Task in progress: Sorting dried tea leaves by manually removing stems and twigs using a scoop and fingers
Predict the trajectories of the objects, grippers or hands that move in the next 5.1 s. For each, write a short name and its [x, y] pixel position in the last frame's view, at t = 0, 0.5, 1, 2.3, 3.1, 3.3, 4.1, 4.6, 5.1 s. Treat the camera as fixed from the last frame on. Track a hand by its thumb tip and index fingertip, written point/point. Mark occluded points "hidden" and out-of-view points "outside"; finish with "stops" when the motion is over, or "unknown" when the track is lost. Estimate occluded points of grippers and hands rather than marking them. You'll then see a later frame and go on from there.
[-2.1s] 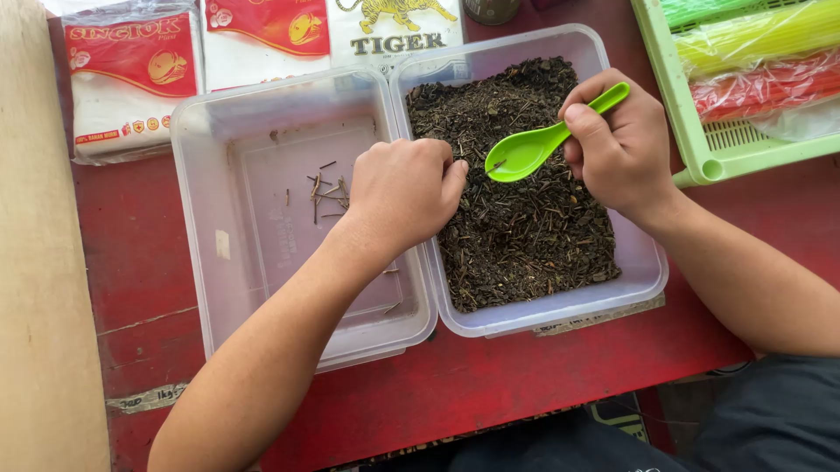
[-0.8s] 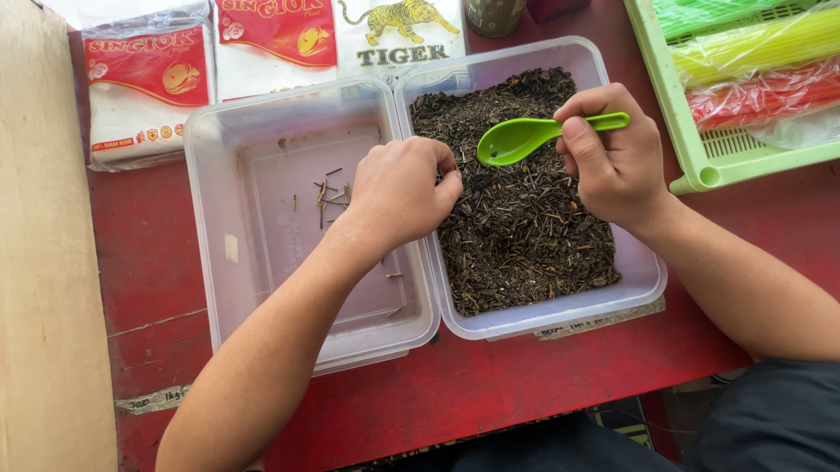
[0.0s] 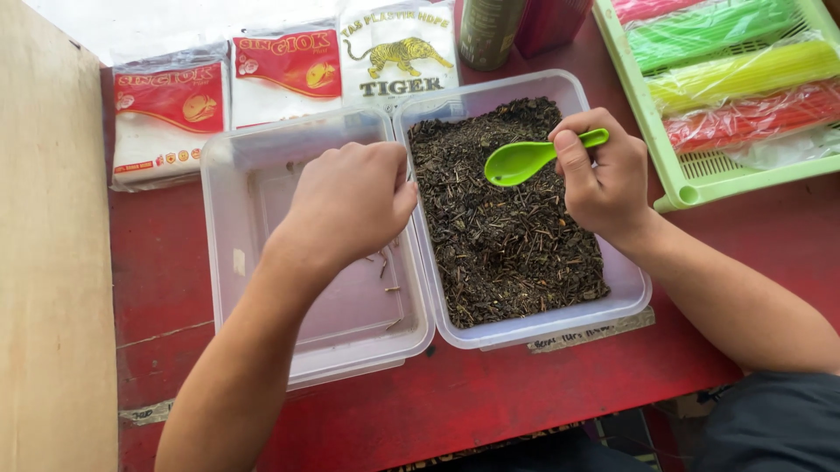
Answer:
green plastic spoon: [541, 153] [544, 130] [520, 153] [539, 189] [534, 186] [529, 192] [529, 187] [548, 170] [535, 182]
left hand: [406, 183]/[388, 196] [412, 189]/[391, 189] [430, 185]/[421, 190] [420, 197]/[421, 184] [423, 197]/[421, 182] [430, 192]/[428, 186] [483, 220]/[485, 212] [486, 195]/[476, 199] [483, 182]/[469, 190]
right hand: [568, 126]/[556, 134] [573, 130]/[558, 126] [536, 155]/[524, 149] [542, 148]/[554, 157] [538, 162]/[541, 175] [533, 157]/[538, 173] [539, 151]/[539, 164] [560, 157]/[552, 157] [541, 168]/[539, 174]

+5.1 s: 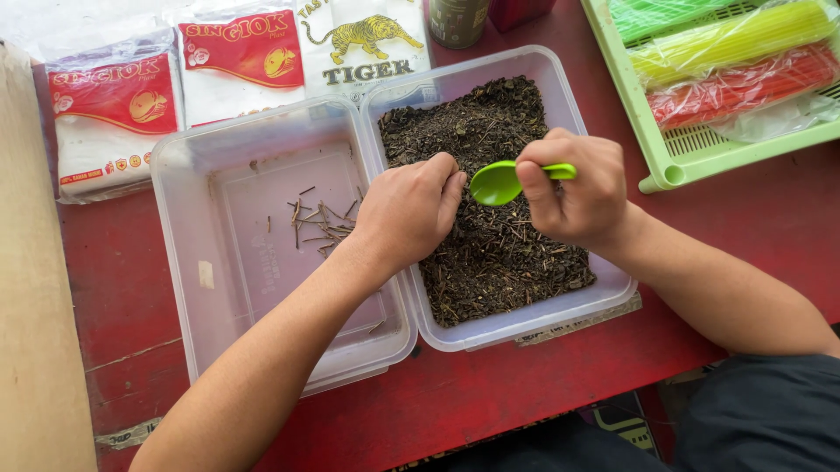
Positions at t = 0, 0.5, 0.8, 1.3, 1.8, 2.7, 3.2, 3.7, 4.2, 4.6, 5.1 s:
green plastic spoon: [514, 177] [520, 161] [517, 159] [509, 163] [507, 171] [486, 162] [478, 158] [498, 162] [518, 251] [488, 214] [507, 217]
left hand: [461, 177]/[448, 186] [448, 156]/[445, 171] [402, 168]/[388, 186] [323, 203]/[317, 221] [323, 186]/[314, 207] [429, 164]/[411, 176] [433, 170]/[418, 181] stops
right hand: [520, 163]/[519, 167] [535, 138]/[526, 146] [529, 138]/[526, 146] [516, 146]/[518, 151] [511, 156]/[514, 166] [493, 173]/[486, 160] [492, 171]/[480, 154] [510, 162]/[503, 157] [520, 252]/[532, 247] [490, 218]/[489, 209] [506, 204]/[503, 207]

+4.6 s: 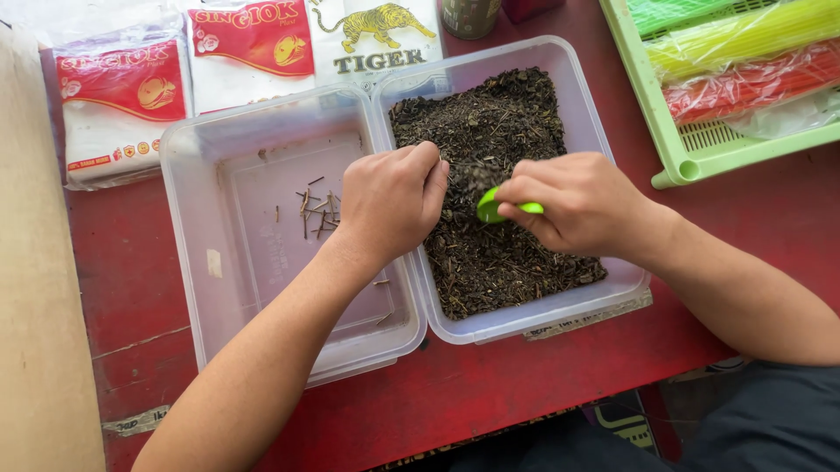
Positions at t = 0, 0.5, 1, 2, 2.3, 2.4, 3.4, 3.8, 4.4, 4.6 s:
green plastic spoon: [500, 206] [520, 209] [518, 162] [541, 173] [524, 177] [524, 175] [539, 139] [539, 156] stops
left hand: [444, 164]/[424, 178] [444, 167]/[426, 178] [444, 166]/[426, 177] [445, 168]/[427, 179] [445, 168]/[428, 177] [446, 169]/[428, 178] [444, 170]/[430, 179] [438, 180]/[442, 170] [441, 177]/[437, 175] [435, 177]/[435, 178]
right hand: [502, 210]/[501, 201] [520, 196]/[516, 199] [526, 159]/[522, 158] [549, 130]/[558, 145] [533, 135]/[535, 149] [536, 127]/[538, 145] [544, 143]/[549, 136] [549, 148]/[547, 152] [547, 131]/[548, 143] [550, 128]/[548, 140]

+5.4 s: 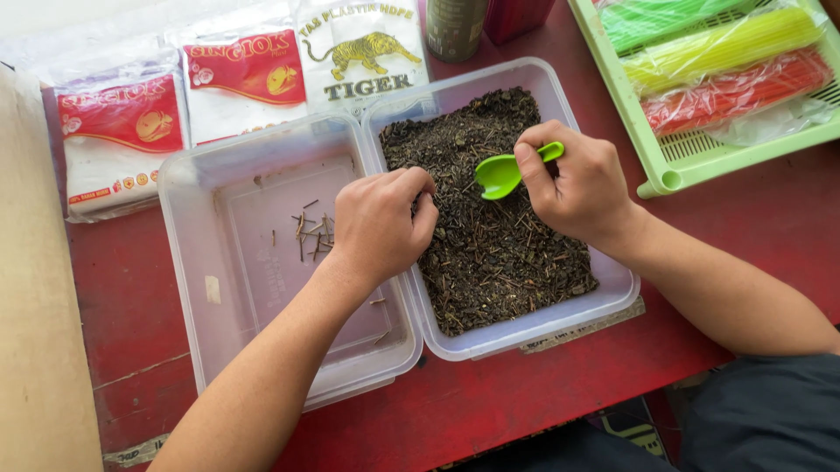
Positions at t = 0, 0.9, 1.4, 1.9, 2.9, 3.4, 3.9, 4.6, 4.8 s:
green plastic spoon: [511, 169] [523, 196] [506, 219] [494, 207] [502, 190] [511, 170] [522, 183] [498, 203] [495, 204]
right hand: [525, 141]/[519, 152] [532, 165]/[534, 179] [495, 182]/[513, 188] [501, 183]/[484, 189] [506, 176]/[501, 169] [526, 139]/[512, 152] [523, 152]/[513, 160] [506, 170]/[503, 186] [500, 174]/[494, 191]

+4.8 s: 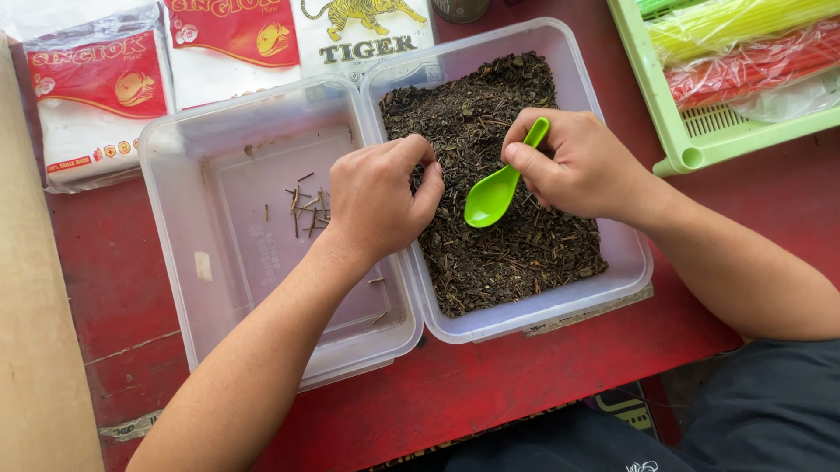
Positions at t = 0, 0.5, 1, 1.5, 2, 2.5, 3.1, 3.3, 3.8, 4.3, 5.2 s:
green plastic spoon: [504, 181] [509, 166] [501, 158] [516, 147] [510, 143] [509, 146] [511, 143] [529, 115] [520, 121] [525, 140] [524, 136]
brown tea twig: hidden [467, 193] [451, 183] hidden hidden hidden hidden hidden hidden hidden hidden
left hand: [435, 167]/[426, 168] [439, 164]/[428, 166] [452, 169]/[438, 178] [348, 197]/[328, 230] [423, 188]/[423, 179] [443, 186]/[441, 179] [440, 168]/[437, 171] [437, 165]/[432, 171] [433, 166]/[432, 168] [432, 153]/[428, 162] [427, 163]/[432, 172]
right hand: [511, 148]/[503, 166] [522, 130]/[510, 144] [516, 128]/[503, 142] [537, 117]/[525, 129] [527, 124]/[514, 130] [524, 127]/[509, 134] [526, 129]/[516, 134] [553, 109]/[535, 104] [540, 122]/[523, 113] [553, 138]/[530, 131] [547, 129]/[529, 129]

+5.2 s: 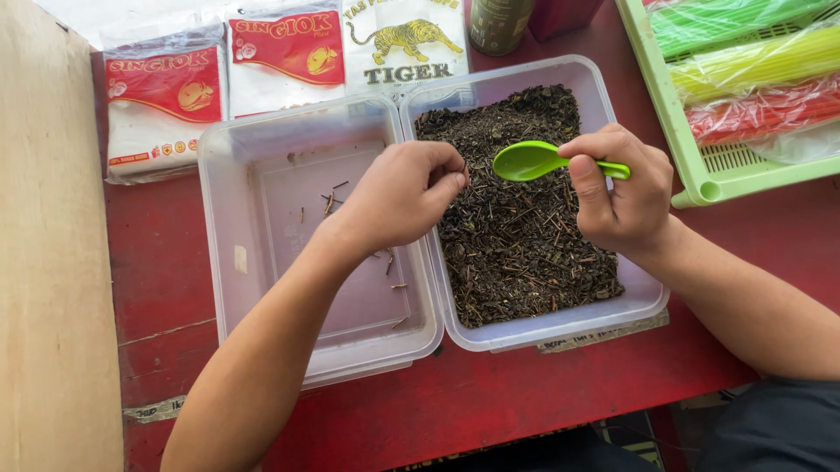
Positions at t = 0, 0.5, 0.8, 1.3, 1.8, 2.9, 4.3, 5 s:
green plastic spoon: [553, 159] [555, 160] [557, 159] [562, 152] [552, 158] [572, 132] [550, 149] [534, 160]
left hand: [460, 178]/[463, 187] [358, 221]/[351, 236] [378, 190]/[375, 195] [433, 195]/[437, 180] [435, 195]/[437, 184] [430, 199]/[438, 191] [435, 198]/[436, 189] [439, 197]/[437, 188]
right hand: [575, 153]/[557, 152] [584, 153]/[563, 152] [586, 147]/[564, 151] [582, 147]/[567, 144] [562, 160]/[557, 154] [574, 108]/[586, 106] [559, 155]/[559, 144] [545, 162]/[539, 159]

